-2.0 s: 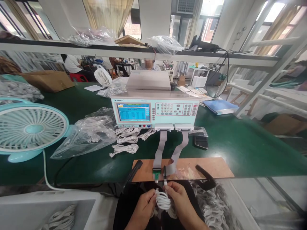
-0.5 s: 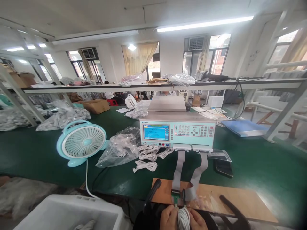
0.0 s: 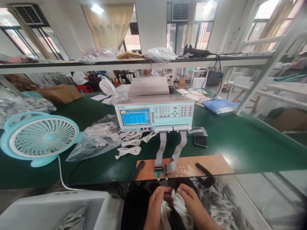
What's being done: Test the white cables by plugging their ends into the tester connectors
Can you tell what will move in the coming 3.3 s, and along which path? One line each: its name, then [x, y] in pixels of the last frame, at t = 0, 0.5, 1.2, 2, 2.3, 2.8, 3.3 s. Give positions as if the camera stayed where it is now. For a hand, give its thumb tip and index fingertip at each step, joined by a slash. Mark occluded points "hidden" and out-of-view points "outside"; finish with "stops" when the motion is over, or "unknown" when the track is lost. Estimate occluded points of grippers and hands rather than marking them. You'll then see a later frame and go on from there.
coiled white cable: [166, 215] [175, 217] [164, 214] [167, 198] [164, 203] [164, 203] [161, 197]
left hand: [163, 188]/[168, 191] [175, 193]/[176, 197] [166, 206]/[163, 200] [163, 186]/[165, 192] [163, 189]/[164, 194] [162, 188]/[160, 199] [160, 182]/[160, 193]
right hand: [179, 189]/[183, 199] [180, 216]/[176, 214] [170, 205]/[165, 208] [167, 183]/[166, 188] [166, 182]/[165, 188] stops

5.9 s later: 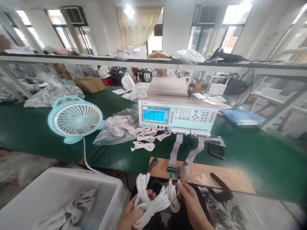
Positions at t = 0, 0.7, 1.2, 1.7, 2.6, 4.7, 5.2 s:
coiled white cable: [153, 208] [174, 205] [194, 219] [183, 221] [180, 202] [176, 195] hidden
coiled white cable: [142, 190] [166, 193] [164, 199] [163, 205] [165, 189] [165, 180] [171, 190]
left hand: [141, 209]/[143, 193] [175, 208]/[174, 199] unknown
right hand: [177, 184]/[177, 189] [179, 191]/[179, 200] [209, 215]/[203, 220] [192, 211]/[186, 219] [180, 183]/[180, 192] unknown

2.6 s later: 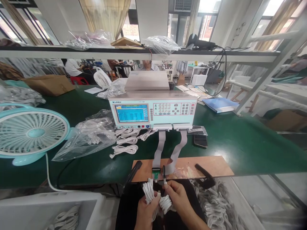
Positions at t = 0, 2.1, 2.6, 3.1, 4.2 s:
coiled white cable: [166, 203] [162, 196] hidden hidden hidden
coiled white cable: [149, 193] [149, 183] [156, 194] [164, 207] [164, 200]
left hand: [162, 194]/[160, 195] [159, 183]/[160, 183] unknown

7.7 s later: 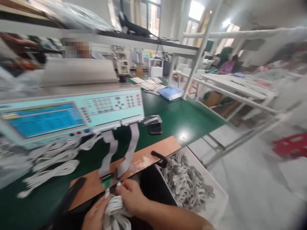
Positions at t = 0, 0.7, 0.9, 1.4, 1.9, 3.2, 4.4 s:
coiled white cable: [119, 214] [135, 229] outside outside [117, 223] [110, 211] [111, 207]
coiled white cable: [109, 220] outside outside outside hidden outside hidden
left hand: [111, 200]/[112, 198] [127, 205]/[127, 206] [129, 208]/[128, 213] outside [116, 205]/[120, 213] [106, 196]/[107, 209] [105, 191]/[108, 203]
right hand: [117, 191]/[119, 196] [158, 217]/[146, 211] outside outside [117, 201]/[116, 210] [109, 191]/[110, 197] [107, 193]/[108, 199]

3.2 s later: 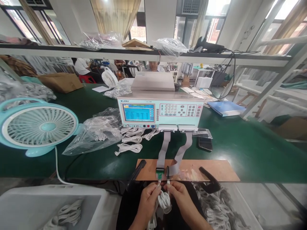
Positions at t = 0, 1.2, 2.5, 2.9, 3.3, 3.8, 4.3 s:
coiled white cable: [153, 220] hidden outside outside [169, 210] [167, 199] [166, 200]
left hand: [162, 186]/[161, 198] [163, 181]/[161, 193] [174, 189]/[176, 206] [170, 220]/[176, 218] [165, 205]/[168, 202] [164, 189]/[164, 200] [161, 185]/[166, 188]
right hand: [167, 184]/[164, 189] [167, 185]/[163, 190] outside outside [171, 195]/[170, 202] [169, 186]/[166, 190] [167, 185]/[166, 190]

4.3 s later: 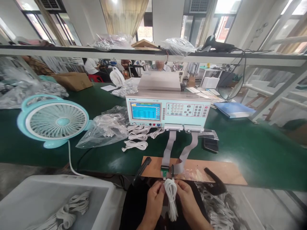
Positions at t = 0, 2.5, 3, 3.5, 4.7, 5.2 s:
coiled white cable: hidden hidden hidden [141, 211] [190, 225] [176, 215]
coiled white cable: hidden hidden hidden [135, 200] [173, 219] [165, 201]

